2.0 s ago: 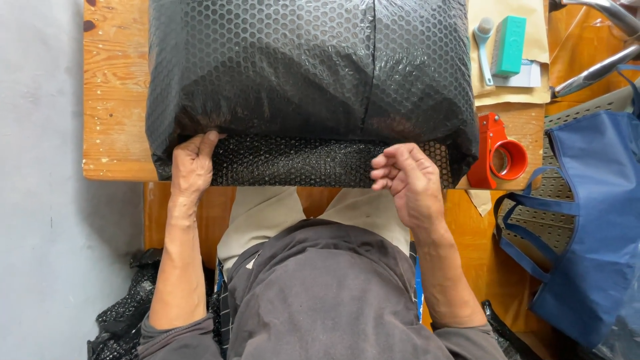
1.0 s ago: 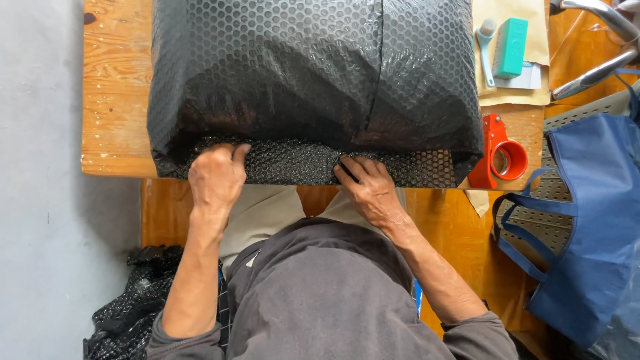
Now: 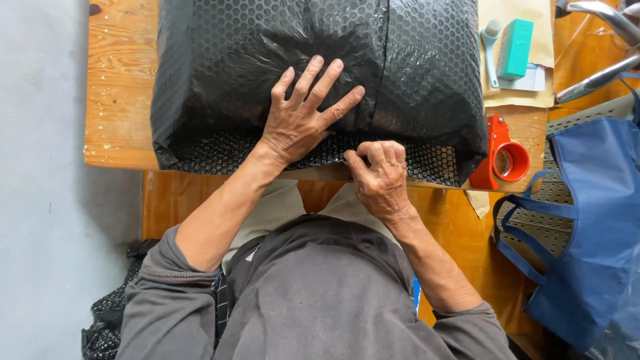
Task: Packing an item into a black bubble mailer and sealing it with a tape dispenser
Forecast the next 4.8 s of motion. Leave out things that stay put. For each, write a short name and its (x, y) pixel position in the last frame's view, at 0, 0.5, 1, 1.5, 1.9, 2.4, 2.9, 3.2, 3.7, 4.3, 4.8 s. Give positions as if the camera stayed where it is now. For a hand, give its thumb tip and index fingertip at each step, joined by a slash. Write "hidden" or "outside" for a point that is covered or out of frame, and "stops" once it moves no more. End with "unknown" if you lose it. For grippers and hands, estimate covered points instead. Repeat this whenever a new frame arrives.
black bubble mailer: (319, 85) (317, 83) (317, 78) (318, 73) (321, 73) (320, 67) (321, 70) (325, 68) (328, 66) stops
left hand: (322, 96)/(362, 88) (338, 117)/(351, 98) (337, 127)/(336, 102) (275, 111)/(252, 65) (209, 121)/(142, 71) (196, 135)/(126, 68) (330, 123)/(327, 102) (321, 107)/(313, 114) (322, 119)/(315, 125) (324, 104)/(319, 106) (328, 101)/(331, 105)
right hand: (357, 152)/(350, 155) (355, 158)/(348, 159) (351, 137)/(351, 138) (354, 129)/(356, 134) (347, 131)/(357, 132) (349, 116)/(365, 120) (352, 115)/(368, 116) (359, 122)/(374, 118) (383, 122)/(381, 129) (385, 110)/(404, 111) (383, 103)/(417, 100)

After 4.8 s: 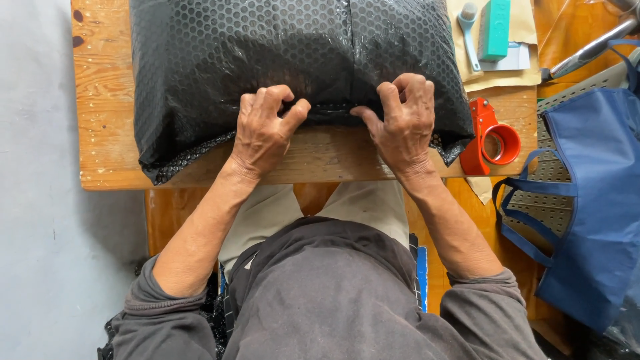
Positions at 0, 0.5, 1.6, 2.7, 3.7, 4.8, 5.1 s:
black bubble mailer: (297, 70) (298, 69) (295, 78) (301, 92) stops
red tape dispenser: (488, 139) (488, 139) (391, 228) (345, 222) (340, 230) (367, 207) (431, 206)
strip of clear tape: hidden hidden hidden hidden (313, 196) (412, 259) (374, 183)
left hand: (295, 105)/(300, 109) (299, 103)/(306, 111) (320, 155)/(305, 109) (323, 186)/(314, 169) (296, 173)/(284, 157) (397, 290)/(421, 279) (339, 191)/(344, 152)
right hand: (351, 101)/(383, 95) (392, 120)/(414, 107) (381, 238)/(384, 231) (337, 247)/(347, 232) (334, 254)/(347, 237) (355, 223)/(376, 231) (412, 219)/(429, 220)

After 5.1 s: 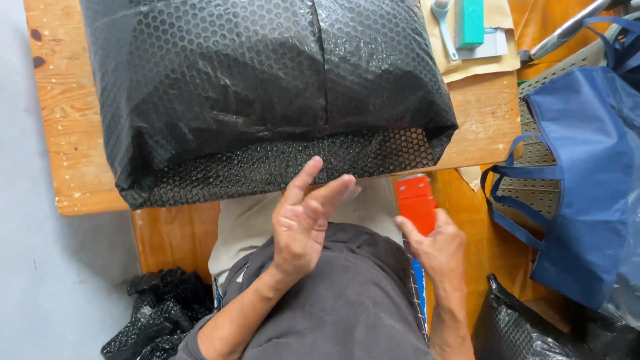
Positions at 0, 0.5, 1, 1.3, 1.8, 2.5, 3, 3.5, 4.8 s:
black bubble mailer: (270, 93) (270, 93) (270, 93) (270, 93) (270, 93) (275, 106) (265, 106) (262, 101) (277, 96)
red tape dispenser: (416, 205) (486, 125) (484, 138) stops
strip of clear tape: (350, 193) (338, 199) (335, 201) (320, 207) (327, 216) (301, 175) (296, 173) (293, 160) (298, 163)
left hand: (313, 206)/(317, 161) (258, 186)/(308, 164) (254, 195)/(304, 168) (261, 226)/(284, 173) (325, 236)/(270, 194) (279, 188)/(276, 186) (267, 186)/(271, 183) (268, 170)/(271, 172) (289, 122)/(290, 147)
right hand: (398, 220)/(417, 218) (459, 136)/(488, 136) (350, 201)/(339, 197) (334, 201)/(334, 206) (344, 226)/(346, 230) (300, 203)/(308, 187) (307, 177)/(300, 172) (295, 175)/(301, 159) (312, 181)/(315, 166)

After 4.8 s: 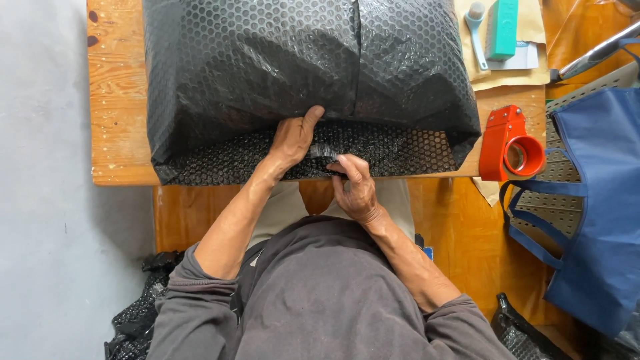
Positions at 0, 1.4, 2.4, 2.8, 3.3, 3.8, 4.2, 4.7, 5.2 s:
black bubble mailer: (310, 87) (309, 85) (307, 87) (308, 92) (311, 95) (309, 94) (306, 91) (300, 77) (300, 67)
strip of clear tape: (323, 152) (331, 156) (334, 155) (335, 158) (338, 159) (331, 152) (331, 139) (330, 120) (330, 100)
left hand: (317, 113)/(315, 139) (297, 133)/(300, 126) (332, 123)/(364, 117) (327, 125)/(363, 125) (316, 105)/(324, 98) (311, 116)/(309, 132) (305, 114)/(305, 136) (305, 124)/(297, 127) (303, 127)/(298, 126)
right hand: (334, 171)/(339, 156) (336, 174)/(345, 161) (339, 174)/(348, 160) (341, 174)/(348, 162) (347, 173)/(349, 164) (344, 168)/(347, 158) (341, 158)/(345, 146) (333, 144)/(351, 119) (329, 124)/(347, 98)

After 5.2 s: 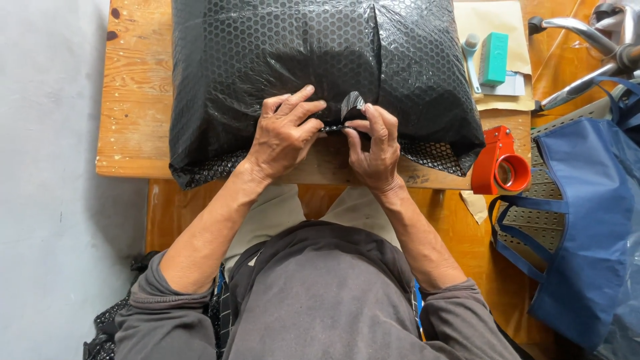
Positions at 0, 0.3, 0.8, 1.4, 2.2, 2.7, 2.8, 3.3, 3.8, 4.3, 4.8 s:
black bubble mailer: (322, 75) (320, 74) (320, 74) (319, 72) (318, 74) (313, 77) (311, 78) (299, 79) (301, 75) (314, 74) (323, 69)
strip of clear tape: (352, 105) (358, 94) (362, 96) (379, 90) (384, 107) (343, 150) (337, 151) (329, 138) (323, 127) (337, 127) (341, 131)
right hand: (349, 127)/(369, 104) (346, 118)/(373, 95) (351, 124)/(379, 98) (378, 116)/(396, 95) (371, 129)/(402, 106) (350, 148)/(363, 154) (342, 146)/(362, 153) (330, 138)/(344, 141) (338, 120)/(341, 128) (345, 130)/(368, 91) (348, 128)/(352, 108)

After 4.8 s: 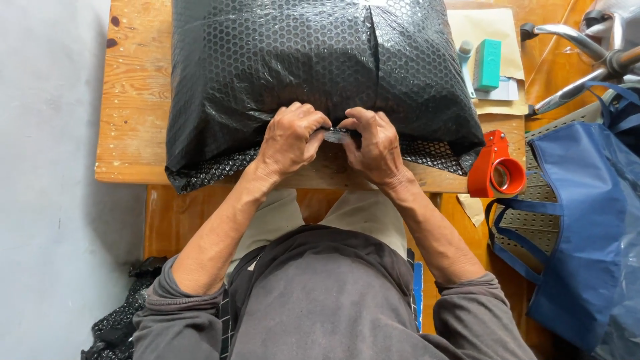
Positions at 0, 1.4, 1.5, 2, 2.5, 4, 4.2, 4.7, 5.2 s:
strip of clear tape: (336, 135) (338, 103) (338, 104) (334, 101) (334, 102) stops
left hand: (324, 133)/(325, 129) (333, 101)/(307, 100) (333, 101)/(306, 99) (328, 90)/(302, 96) (326, 89)/(301, 96) (326, 88)/(301, 94) (335, 99)/(303, 95) (327, 117)/(305, 92) (334, 119)/(306, 91)
right hand: (343, 133)/(347, 113) (339, 107)/(373, 90) (340, 107)/(377, 85) (334, 89)/(380, 71) (342, 89)/(380, 70) (342, 109)/(369, 69) (357, 113)/(375, 73) (348, 123)/(370, 76) (334, 113)/(374, 71)

